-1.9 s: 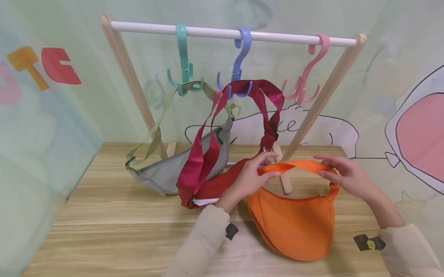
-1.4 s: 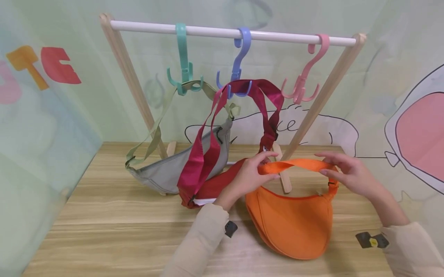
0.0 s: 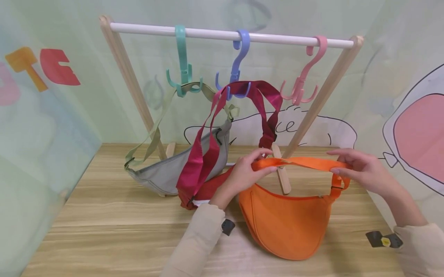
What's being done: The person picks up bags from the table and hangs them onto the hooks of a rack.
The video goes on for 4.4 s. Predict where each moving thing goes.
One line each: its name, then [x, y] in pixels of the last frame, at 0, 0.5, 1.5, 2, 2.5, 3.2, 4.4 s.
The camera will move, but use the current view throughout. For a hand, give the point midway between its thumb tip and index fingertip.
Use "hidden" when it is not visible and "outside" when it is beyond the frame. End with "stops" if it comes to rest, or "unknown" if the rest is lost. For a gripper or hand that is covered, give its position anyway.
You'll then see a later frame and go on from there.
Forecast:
orange waist bag: [287, 220] [287, 219] [287, 220] [285, 218] [281, 215] [282, 214] [281, 209]
left hand: [265, 161] [266, 156] [270, 157] [271, 152] [269, 147] [267, 140] [264, 130]
right hand: [321, 163] [322, 159] [322, 157] [321, 150] [318, 147] [319, 144] [320, 137]

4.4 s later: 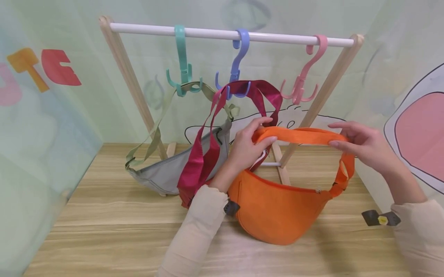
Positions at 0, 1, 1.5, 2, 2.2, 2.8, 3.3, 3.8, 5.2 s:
orange waist bag: [282, 209] [279, 202] [278, 196] [277, 193] [276, 191] [276, 188] [276, 188] [277, 189] [277, 185]
left hand: [265, 129] [264, 123] [265, 120] [265, 118] [264, 117] [266, 115] [266, 115] [267, 117] [270, 117]
right hand: [320, 137] [324, 130] [326, 126] [326, 123] [327, 122] [331, 117] [333, 123] [333, 125] [332, 118]

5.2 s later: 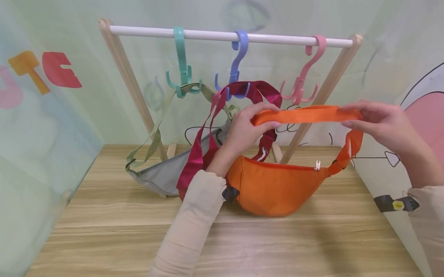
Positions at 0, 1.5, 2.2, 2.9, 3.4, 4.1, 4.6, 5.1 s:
orange waist bag: [277, 185] [277, 178] [276, 172] stops
left hand: [270, 118] [271, 105] [274, 95] [274, 89] stops
right hand: [332, 118] [331, 101] [332, 92] [327, 88] [327, 86] [328, 88] [325, 86] [322, 86]

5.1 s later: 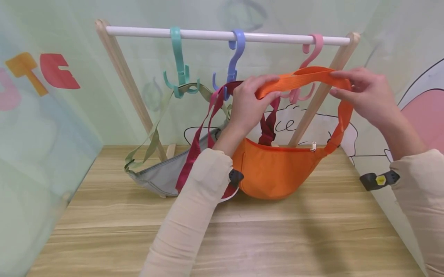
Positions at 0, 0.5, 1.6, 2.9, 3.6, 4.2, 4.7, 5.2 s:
orange waist bag: [274, 168] [273, 169] [274, 174] [274, 179] stops
left hand: [270, 86] [270, 86] [269, 94] [270, 96] [272, 96] [274, 97] stops
right hand: [320, 84] [316, 85] [318, 94] [324, 94] [327, 94] [328, 95] [329, 97] [326, 100]

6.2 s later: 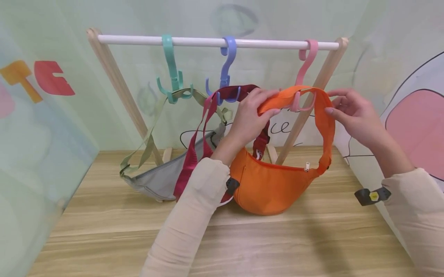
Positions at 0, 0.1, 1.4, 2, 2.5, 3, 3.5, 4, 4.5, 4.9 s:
right hand: [315, 104] [314, 104] [318, 100] [321, 101] [322, 104] [322, 107] [324, 109] [323, 110] [322, 108] [322, 104]

